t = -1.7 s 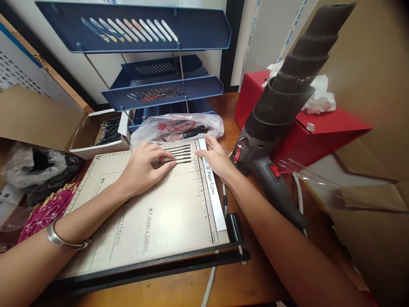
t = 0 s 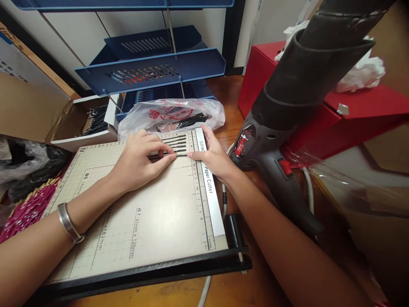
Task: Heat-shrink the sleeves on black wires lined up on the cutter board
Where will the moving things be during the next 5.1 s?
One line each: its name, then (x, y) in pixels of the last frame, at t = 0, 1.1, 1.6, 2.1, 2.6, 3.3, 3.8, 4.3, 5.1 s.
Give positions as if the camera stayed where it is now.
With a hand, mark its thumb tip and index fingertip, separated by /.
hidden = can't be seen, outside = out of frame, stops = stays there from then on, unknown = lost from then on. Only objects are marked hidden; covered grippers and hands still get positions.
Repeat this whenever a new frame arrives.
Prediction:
left hand: (177, 154)/(171, 159) (177, 154)/(173, 158) (175, 152)/(172, 155) (177, 148)/(175, 152) (178, 149)/(176, 153) (178, 149)/(176, 153) (177, 144)/(177, 148) (178, 145)/(177, 149) (177, 139)/(176, 142)
right hand: (186, 154)/(194, 120) (188, 154)/(193, 123) (189, 148)/(195, 123) (187, 147)/(194, 122) (186, 149)/(194, 122) (187, 146)/(195, 123) (187, 145)/(195, 124) (187, 144)/(194, 125) (187, 142)/(195, 126)

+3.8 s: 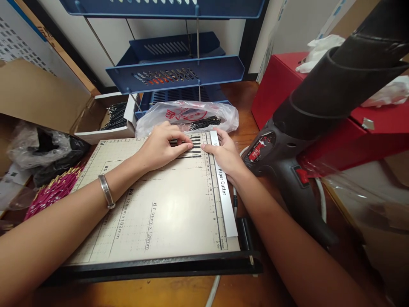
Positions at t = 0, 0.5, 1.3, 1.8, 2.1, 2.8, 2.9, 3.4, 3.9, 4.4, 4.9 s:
left hand: (192, 144)/(190, 148) (193, 145)/(191, 149) (192, 140)/(190, 142) (193, 141)/(191, 144) (193, 141)/(191, 145) (193, 142)/(191, 145) (193, 141)/(190, 144) (193, 145)/(190, 147) (193, 145)/(190, 148) (193, 144)/(189, 148) (188, 138)/(185, 140)
right hand: (201, 146)/(209, 126) (201, 145)/(208, 127) (201, 142)/(209, 128) (200, 140)/(208, 129) (200, 141)/(208, 129) (200, 141)/(209, 129) (200, 141)/(209, 129) (200, 145)/(208, 129) (200, 145)/(207, 128) (201, 145)/(209, 128) (213, 141)/(214, 126)

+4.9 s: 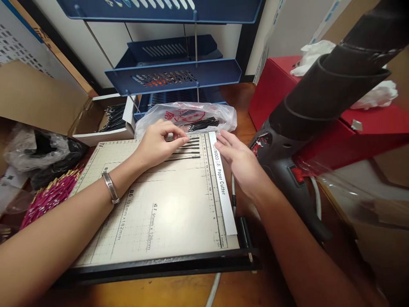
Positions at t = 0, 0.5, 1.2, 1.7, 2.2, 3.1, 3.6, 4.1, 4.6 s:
dark gray heat gun: (294, 125) (294, 121) (307, 117) (279, 143) hidden outside outside outside outside
left hand: (187, 139)/(184, 142) (181, 132)/(179, 135) (177, 133)/(177, 137) (172, 126)/(173, 131) (163, 137)/(155, 148) (169, 143)/(170, 128) (166, 141)/(152, 150) (168, 146)/(142, 155) (170, 142)/(162, 144)
right hand: (212, 143)/(213, 127) (281, 191)/(292, 162) (349, 139)/(262, 148) (325, 135)/(243, 130) unknown

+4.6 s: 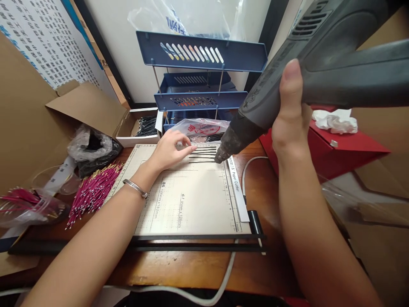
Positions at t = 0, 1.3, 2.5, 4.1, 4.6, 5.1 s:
dark gray heat gun: (307, 64) (310, 69) (310, 70) (307, 82) (304, 89) (311, 84)
left hand: (196, 147)/(188, 148) (197, 150)/(195, 147) (198, 153)/(198, 149) (201, 154)/(203, 141) (206, 158)/(206, 145) (206, 157)/(206, 149)
right hand: (283, 66)/(287, 52) (293, 71)/(289, 54) (298, 70)/(300, 52) (290, 78)/(293, 75) (288, 82)/(289, 81) (293, 80)/(293, 78)

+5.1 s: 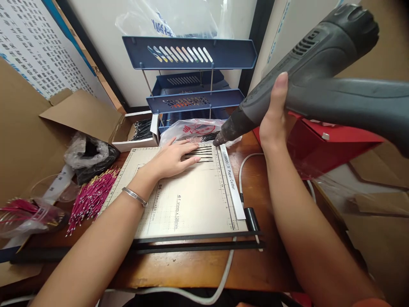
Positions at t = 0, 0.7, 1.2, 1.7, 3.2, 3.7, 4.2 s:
dark gray heat gun: (299, 78) (298, 78) (296, 70) (293, 67) (289, 73) (305, 62) (298, 70)
left hand: (201, 158)/(202, 149) (199, 157)/(201, 147) (186, 142)/(185, 149) (204, 162)/(199, 148) (201, 164)/(195, 147) (203, 167)/(196, 150) (202, 169)/(194, 151)
right hand: (280, 76)/(281, 73) (282, 75)/(281, 71) (283, 69)/(280, 63) (268, 71)/(274, 58) (271, 72)/(279, 63) (284, 65)/(281, 58) (276, 67)/(278, 60)

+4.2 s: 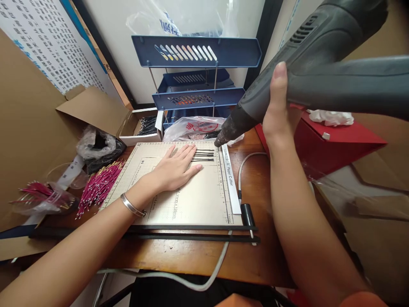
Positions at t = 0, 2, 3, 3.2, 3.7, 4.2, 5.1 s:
dark gray heat gun: (299, 68) (255, 112) (279, 133) (284, 131) stops
bunch of black sleeved wires: (201, 155) (198, 157) (202, 159) (203, 168) stops
left hand: (202, 164)/(196, 148) (255, 171)/(237, 167) (200, 160)/(196, 160) (203, 169)/(196, 175) (201, 165)/(195, 167) stops
right hand: (277, 65)/(281, 58) (274, 127)/(247, 104) (279, 145)/(263, 128) (279, 147)/(264, 132) (251, 128)/(227, 143) (204, 163)/(204, 157) (205, 162)/(207, 153)

